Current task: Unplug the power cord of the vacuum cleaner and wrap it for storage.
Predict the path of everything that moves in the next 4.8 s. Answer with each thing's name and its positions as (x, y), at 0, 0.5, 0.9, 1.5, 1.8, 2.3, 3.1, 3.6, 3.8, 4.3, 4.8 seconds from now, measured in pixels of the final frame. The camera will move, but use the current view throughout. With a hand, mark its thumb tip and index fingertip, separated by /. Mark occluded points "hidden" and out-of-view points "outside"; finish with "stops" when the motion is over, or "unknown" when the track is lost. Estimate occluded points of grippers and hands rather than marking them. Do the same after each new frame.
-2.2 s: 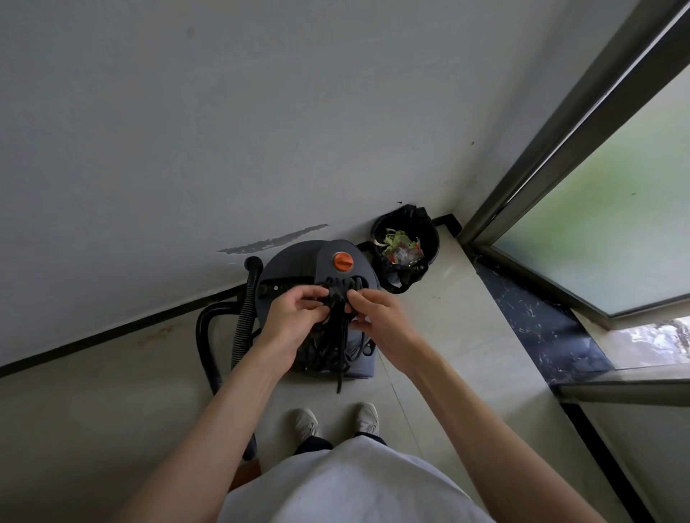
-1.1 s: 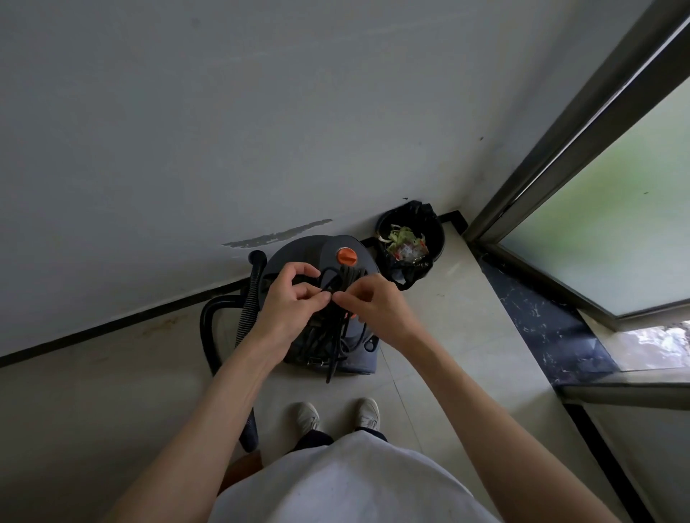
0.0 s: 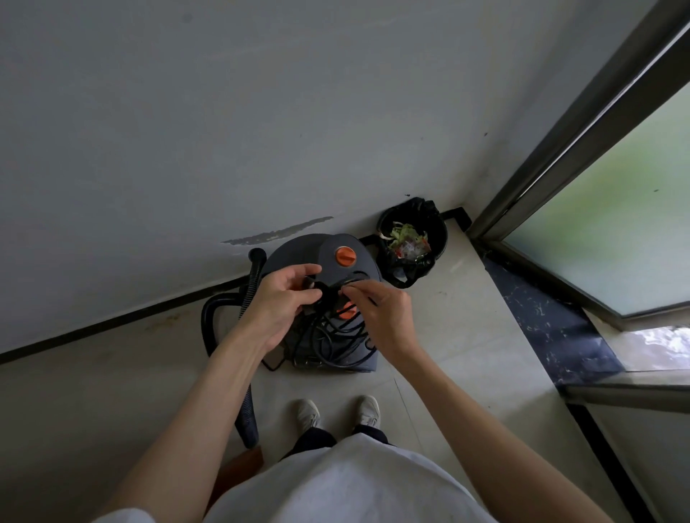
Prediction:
black coiled power cord: (332, 327) (334, 328) (342, 324) (344, 346) (343, 351) (360, 350) (353, 356) (356, 339) (352, 340) (347, 341) (338, 337)
left hand: (320, 294)/(325, 270) (294, 297)/(302, 300) (301, 300)/(311, 309) (312, 304)/(325, 302) (310, 297)/(322, 296) (284, 299)/(297, 302) (320, 278)/(323, 274) (330, 322)/(328, 316) (334, 326)/(334, 320) (333, 317)/(334, 314) (313, 305)/(314, 301)
right hand: (347, 287)/(341, 288) (357, 289)/(351, 295) (378, 290)/(370, 296) (372, 300)/(366, 308) (355, 312)/(345, 318) (374, 306)/(374, 310) (393, 289)/(342, 317) (371, 305)/(359, 308) (368, 307)/(356, 311) (355, 301)/(350, 310) (331, 294)/(324, 307)

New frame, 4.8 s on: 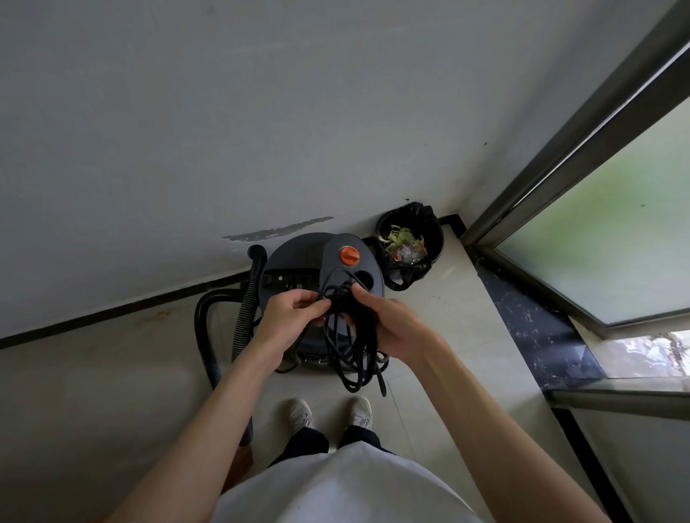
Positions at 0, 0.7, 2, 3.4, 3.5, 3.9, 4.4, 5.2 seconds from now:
black coiled power cord: (351, 332) (363, 333) (369, 342) (382, 360) (383, 365) (395, 308) (339, 244) (344, 282)
gray canister vacuum cleaner with hose: (321, 297) (321, 297) (321, 297) (321, 297) (321, 297) (321, 297) (315, 282) (321, 292)
left hand: (328, 299)/(329, 296) (323, 321)/(335, 292) (361, 294)/(366, 293) (353, 334)/(367, 313) (354, 335)/(370, 319) (369, 315)/(356, 269) (281, 282)/(278, 263) (282, 289)/(286, 271)
right hand: (347, 290)/(338, 302) (353, 295)/(348, 308) (351, 311)/(332, 316) (360, 334)/(348, 320) (363, 334)/(351, 326) (369, 290)/(368, 296) (327, 279)/(325, 271) (320, 333)/(330, 295)

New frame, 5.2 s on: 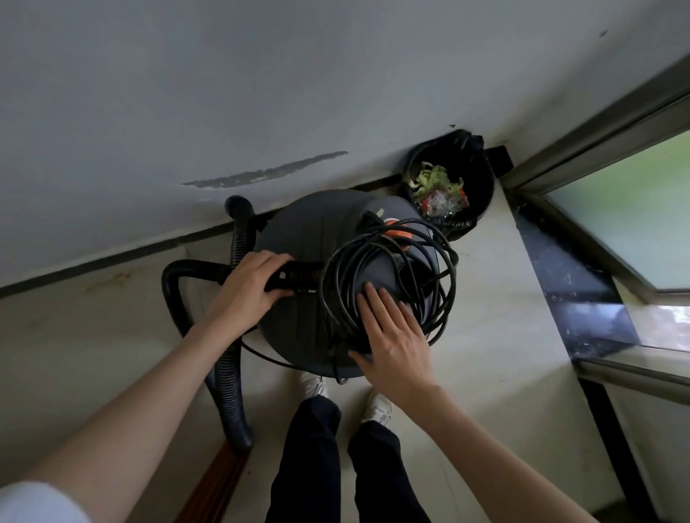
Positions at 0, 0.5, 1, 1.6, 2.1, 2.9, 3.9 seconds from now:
black coiled power cord: (388, 280) (462, 296) (567, 318) (645, 396) outside outside outside
gray canister vacuum cleaner with hose: (343, 283) (402, 306) (497, 328) (563, 388) (614, 419) outside outside
left hand: (287, 292)/(291, 260) (365, 338)/(360, 302) (462, 355)/(458, 318) (551, 437)/(544, 381) (593, 465)/(607, 416) outside outside
right hand: (350, 364)/(365, 302) (427, 365)/(435, 312) (526, 371)/(526, 322) (580, 426)/(599, 400) (649, 465)/(655, 429) outside outside

